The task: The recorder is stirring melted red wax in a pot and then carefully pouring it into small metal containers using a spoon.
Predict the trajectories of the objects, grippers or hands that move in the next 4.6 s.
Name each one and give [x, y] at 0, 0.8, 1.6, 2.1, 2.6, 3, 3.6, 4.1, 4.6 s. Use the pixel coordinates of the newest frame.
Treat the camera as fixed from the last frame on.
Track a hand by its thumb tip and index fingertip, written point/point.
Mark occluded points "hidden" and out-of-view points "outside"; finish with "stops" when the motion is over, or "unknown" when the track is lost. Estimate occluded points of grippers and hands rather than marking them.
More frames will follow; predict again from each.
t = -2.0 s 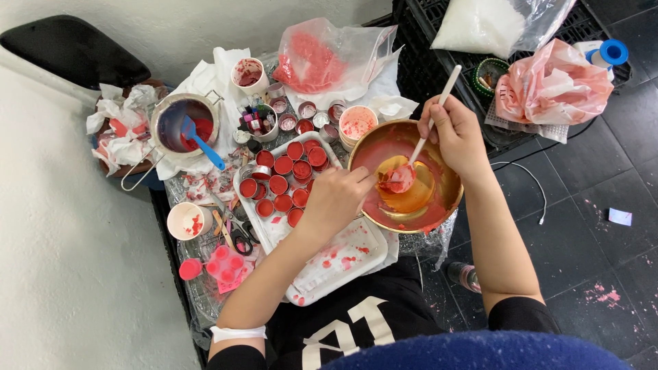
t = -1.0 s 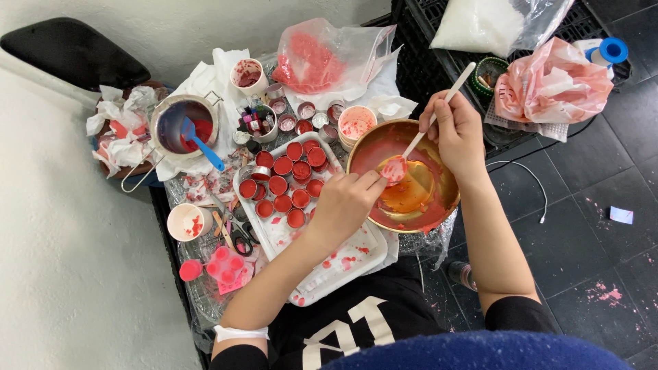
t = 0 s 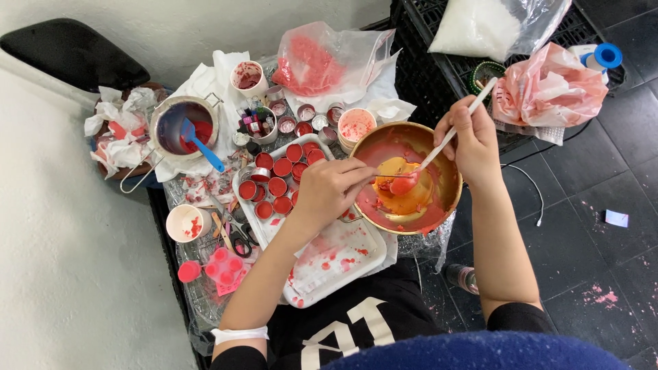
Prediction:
white long-handled plastic spoon: [443, 141] [438, 132] [434, 138] [427, 140] [424, 145] [426, 143] [435, 138] [440, 132] [436, 132]
thin metal stick: [390, 176] [388, 186] [394, 188] [398, 178] [403, 187] [400, 191] [399, 185] [391, 188] [394, 172]
left hand: [372, 181]/[375, 173] [368, 189]/[375, 183] [374, 190]/[380, 184] [375, 182]/[383, 176] [377, 190]/[387, 183] [374, 192]/[383, 186] [375, 189]/[382, 182] [369, 192]/[377, 185] [372, 180]/[378, 171]
right hand: [465, 104]/[455, 117] [453, 87]/[441, 109] [451, 87]/[437, 112] [438, 94]/[427, 122] [433, 94]/[424, 127] [437, 91]/[427, 122] [455, 85]/[439, 115] [463, 85]/[443, 115] [453, 87]/[440, 114]

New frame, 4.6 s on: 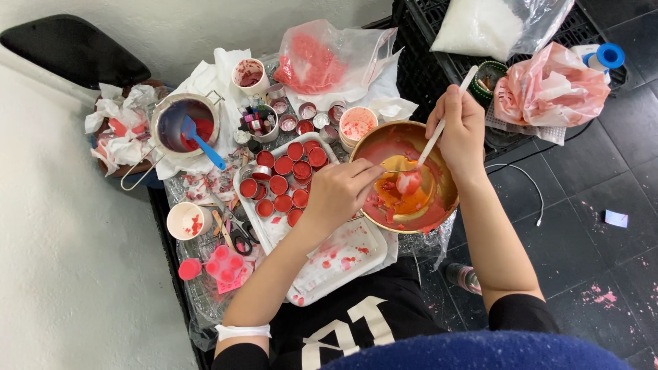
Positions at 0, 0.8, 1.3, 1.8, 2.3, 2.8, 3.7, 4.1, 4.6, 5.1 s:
white long-handled plastic spoon: [437, 133] [438, 129] [433, 130] [435, 130] [439, 127] [441, 130] [435, 137] [420, 137] [424, 135] [424, 135]
thin metal stick: [396, 172] [397, 177] [389, 184] [398, 178] [387, 183] [394, 166] [395, 178] stops
right hand: [455, 88]/[442, 114] [460, 82]/[446, 110] [451, 82]/[442, 109] [456, 84]/[445, 110] [461, 82]/[449, 108] [463, 85]/[450, 110] [447, 90]/[437, 119] [416, 96]/[413, 125] [423, 93]/[419, 121] [423, 93]/[419, 123]

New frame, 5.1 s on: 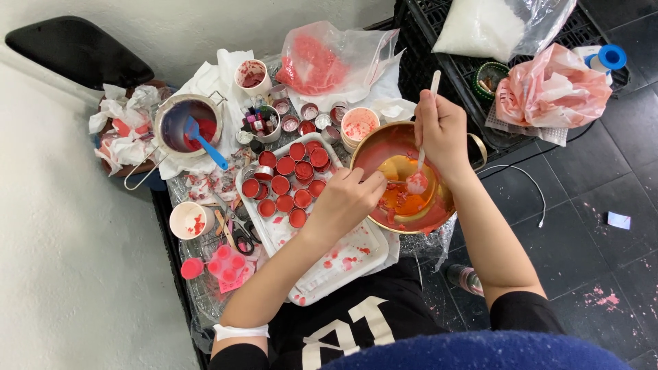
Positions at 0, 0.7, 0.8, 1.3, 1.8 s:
right hand: [425, 93]/[420, 123] [446, 87]/[435, 117] [447, 88]/[436, 117] [436, 92]/[426, 122] [445, 86]/[434, 115]

